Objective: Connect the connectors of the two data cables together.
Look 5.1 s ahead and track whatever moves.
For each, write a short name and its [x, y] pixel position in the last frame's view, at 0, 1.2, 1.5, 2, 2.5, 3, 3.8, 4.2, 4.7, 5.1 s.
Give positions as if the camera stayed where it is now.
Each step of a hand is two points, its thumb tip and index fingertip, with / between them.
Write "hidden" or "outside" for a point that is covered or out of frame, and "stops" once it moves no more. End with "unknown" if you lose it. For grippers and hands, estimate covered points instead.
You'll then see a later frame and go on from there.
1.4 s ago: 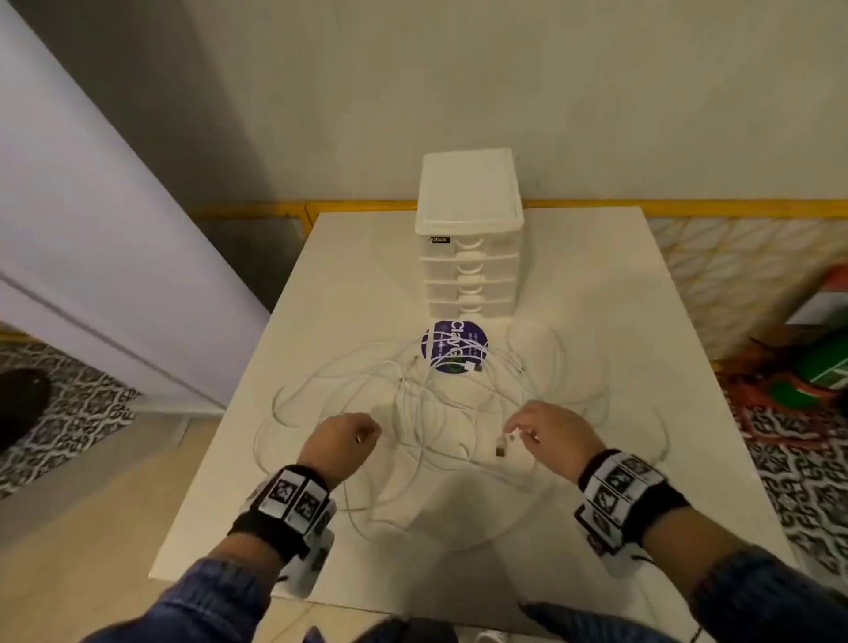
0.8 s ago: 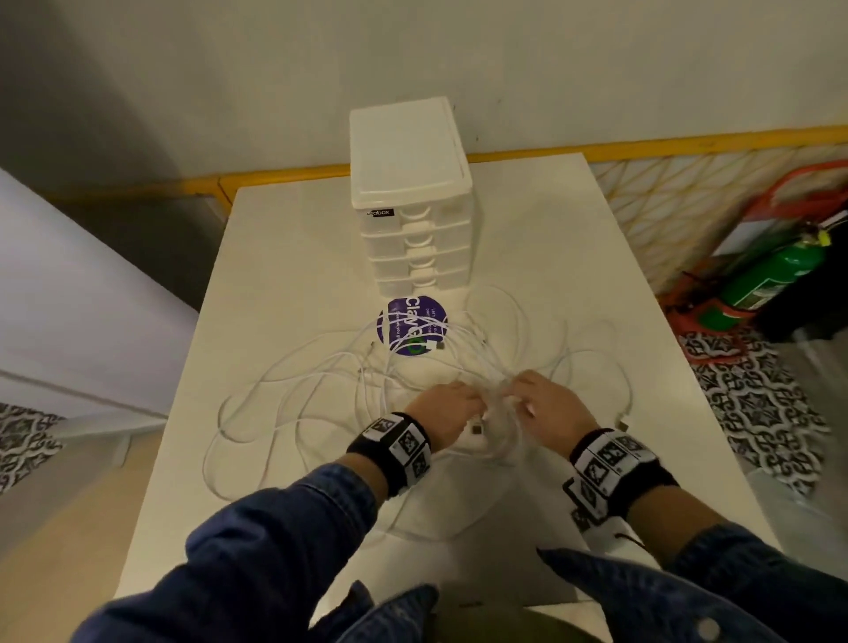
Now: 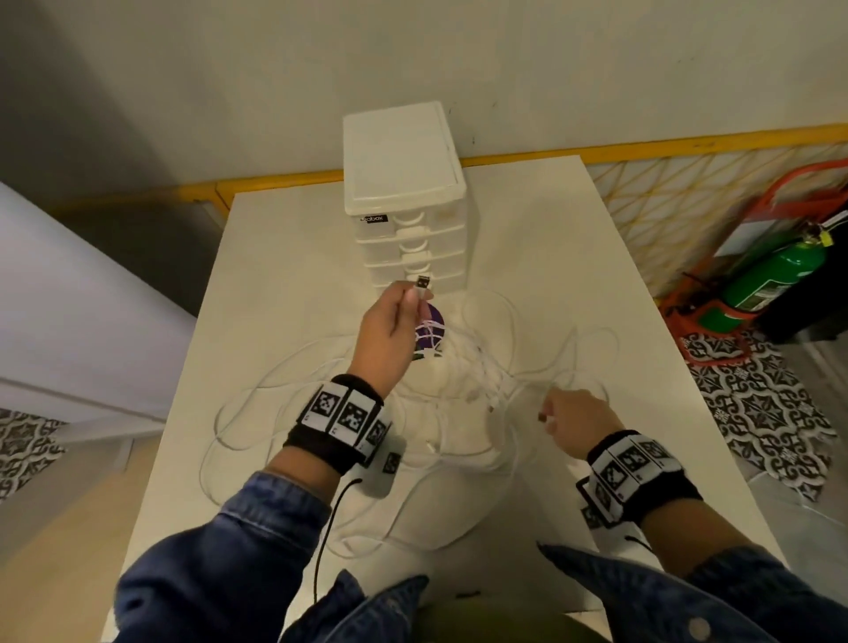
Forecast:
bunch of white USB cables: [431, 398] [388, 404] [387, 410] [396, 409] [390, 404] [388, 387] [398, 376] stops
left hand: [412, 288]/[430, 301] [289, 339]/[284, 365] [324, 363]/[313, 371] [362, 370]/[356, 369] [370, 376]/[350, 374] [367, 311]/[365, 297] [372, 266]/[394, 277] [373, 271]/[396, 278] [371, 272]/[390, 278] [382, 272]/[392, 289]
right hand: [552, 415]/[546, 413] [432, 352]/[432, 348] [432, 349]/[435, 346] [434, 358]/[443, 355] [416, 328]/[420, 322] [424, 269]/[411, 274] [411, 263]/[388, 265] [397, 294]/[387, 308] [395, 314]/[395, 339] [394, 305]/[406, 307]

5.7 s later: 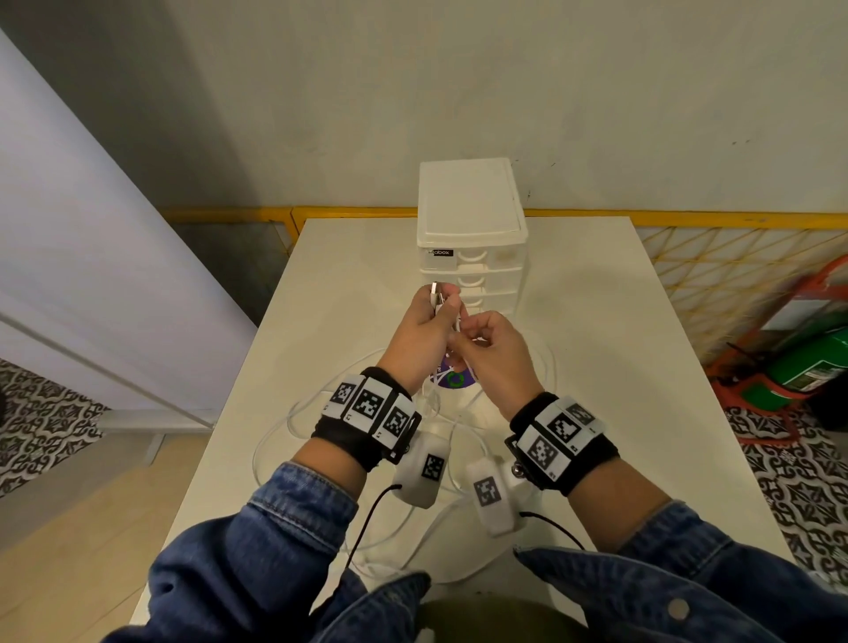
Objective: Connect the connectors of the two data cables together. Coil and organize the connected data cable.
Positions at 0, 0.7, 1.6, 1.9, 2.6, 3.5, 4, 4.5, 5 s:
bunch of white USB cables: [445, 395] [444, 390] [448, 376] [449, 369] [467, 337] [451, 336] [448, 332] [450, 327] [453, 324]
left hand: [455, 296]/[462, 295] [439, 306]/[420, 292] [419, 286]/[382, 326] [450, 298]/[408, 331] [417, 286]/[413, 325] [404, 267]/[426, 291] [406, 272]/[429, 293] [399, 267]/[424, 292] [393, 268]/[415, 312]
right hand: [449, 330]/[459, 330] [458, 340]/[454, 361] [494, 367]/[490, 368] [477, 349]/[484, 298] [512, 286]/[499, 288] [439, 369]/[450, 328] [428, 367]/[434, 335] [427, 364]/[426, 331] [429, 369]/[421, 322]

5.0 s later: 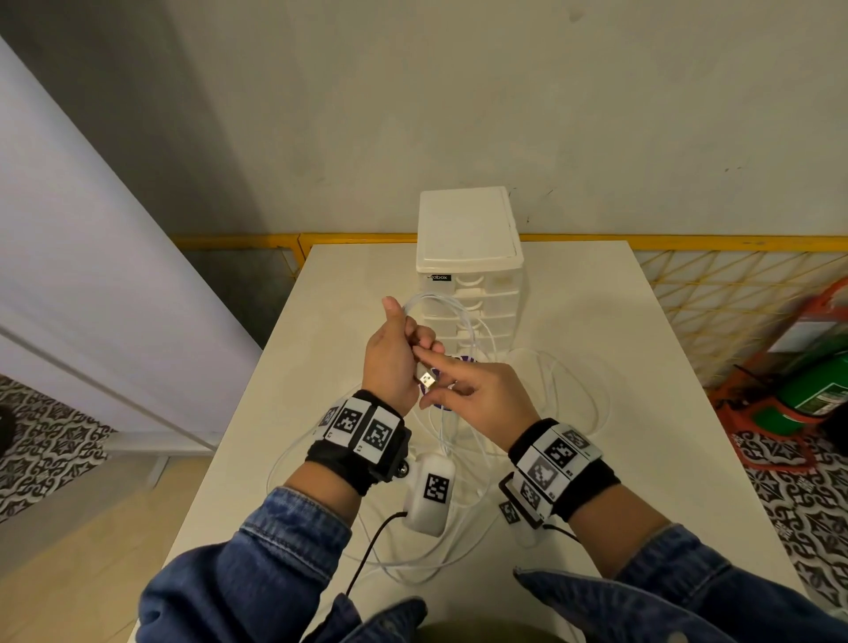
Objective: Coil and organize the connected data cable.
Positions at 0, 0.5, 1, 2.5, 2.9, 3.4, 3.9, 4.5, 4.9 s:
bunch of white USB cables: [448, 347] [449, 358] [455, 362] [403, 377] [455, 362] [455, 342] [447, 328] [464, 348] [430, 327]
left hand: [390, 293]/[411, 335] [431, 303]/[433, 340] [464, 327]/[478, 367] [374, 247]/[391, 271] [448, 343]/[444, 386] [464, 294]/[474, 344] [446, 279]/[454, 339] [485, 309]/[487, 364] [422, 262]/[447, 297]
right hand: [425, 392]/[416, 345] [483, 333]/[485, 313] [482, 332]/[468, 305] [420, 418]/[416, 416] [468, 347]/[464, 345] [471, 353]/[466, 331] [510, 317]/[501, 296] [470, 353]/[465, 346] [452, 378]/[461, 366]

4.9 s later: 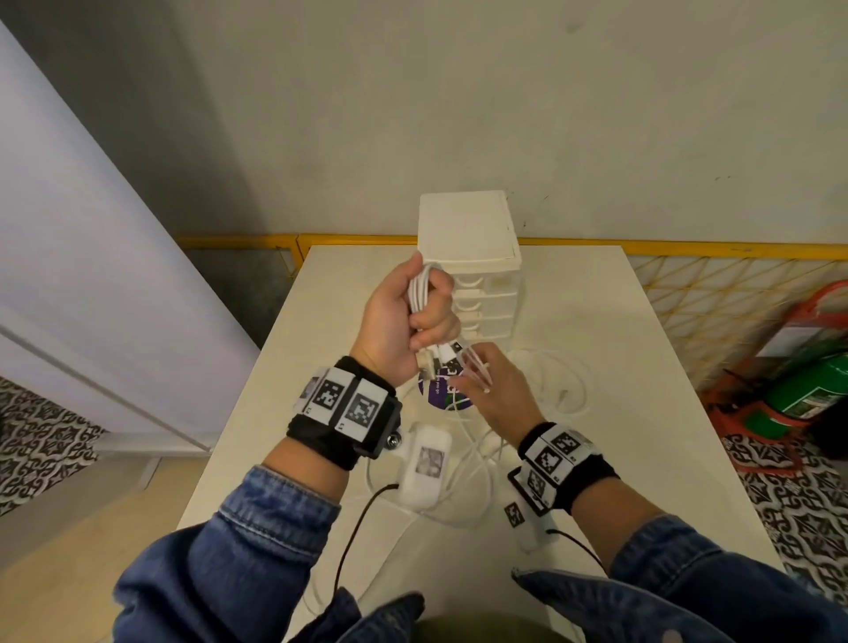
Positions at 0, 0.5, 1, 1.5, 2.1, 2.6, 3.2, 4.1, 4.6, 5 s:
bunch of white USB cables: [432, 325] [433, 311] [432, 344] [444, 356] [439, 344] [441, 350] [447, 339] [398, 330] [461, 356] [440, 315]
left hand: [426, 261]/[451, 294] [401, 301]/[415, 332] [436, 318]/[436, 360] [461, 330]/[454, 379] [449, 318]/[448, 365] [457, 322]/[446, 363] [450, 285]/[459, 338] [413, 291]/[407, 320] [486, 324]/[472, 374] [434, 257]/[456, 292]
right hand: [452, 376]/[461, 364] [523, 275]/[512, 270] [521, 333]/[510, 297] [497, 313]/[477, 301] [485, 331]/[470, 328] [484, 339]/[474, 327] [482, 340]/[463, 342] [459, 357]/[451, 355] [492, 319]/[477, 298] [468, 364]/[457, 356]

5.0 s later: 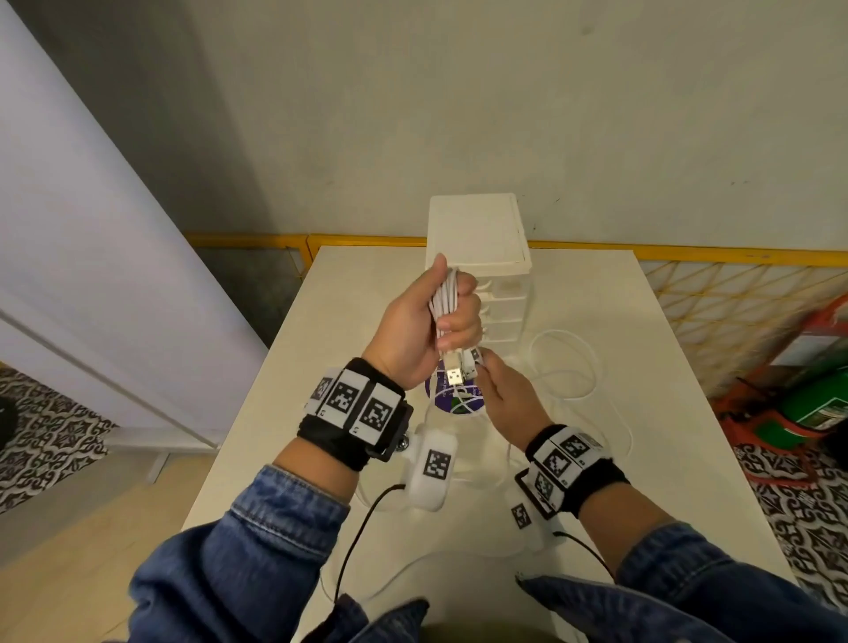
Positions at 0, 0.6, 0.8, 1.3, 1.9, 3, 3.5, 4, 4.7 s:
bunch of white USB cables: [448, 318] [393, 300] [390, 307] [424, 343] [445, 349] [459, 360] [458, 357] [458, 350] [425, 307]
left hand: [444, 260]/[465, 296] [359, 241]/[396, 264] [376, 252]/[405, 278] [450, 322]/[428, 366] [463, 343]/[437, 373] [471, 315]/[461, 367] [468, 309]/[463, 354] [457, 296]/[466, 343] [384, 258]/[399, 294]
right hand: [476, 367]/[465, 360] [447, 390]/[437, 403] [435, 389]/[431, 401] [452, 370]/[443, 362] [473, 348]/[469, 312] [477, 317]/[443, 343] [480, 316]/[466, 341] [477, 314]/[464, 337] [491, 353]/[479, 355]

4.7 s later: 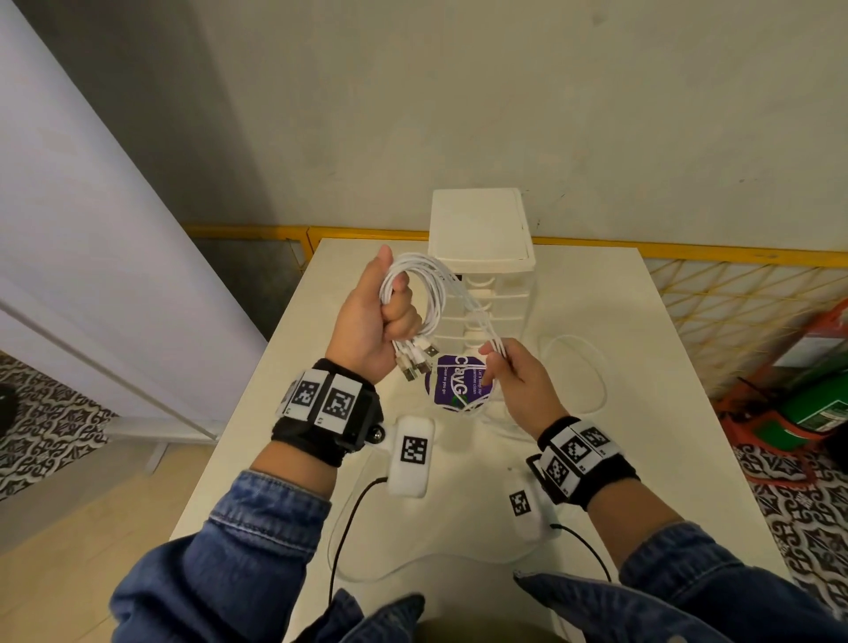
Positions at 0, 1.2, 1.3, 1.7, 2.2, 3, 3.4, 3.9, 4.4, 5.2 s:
bunch of white USB cables: [427, 305] [419, 319] [420, 316] [437, 345] [448, 361] [452, 367] [455, 359] [454, 353] [458, 355] [445, 309]
left hand: [386, 254]/[400, 292] [430, 296]/[434, 305] [437, 297]/[435, 308] [446, 325]/[442, 338] [459, 344]/[453, 365] [466, 348]/[459, 376] [476, 367]/[466, 379] [473, 368]/[457, 375] [481, 364]/[462, 381] [415, 262]/[422, 293]
right hand: [492, 352]/[481, 354] [432, 386]/[455, 396] [438, 373]/[450, 372] [451, 358]/[445, 353] [454, 385]/[457, 359] [464, 359]/[460, 357] [472, 352]/[472, 347] [487, 327]/[471, 325] [483, 329]/[470, 338] [484, 370]/[467, 353]

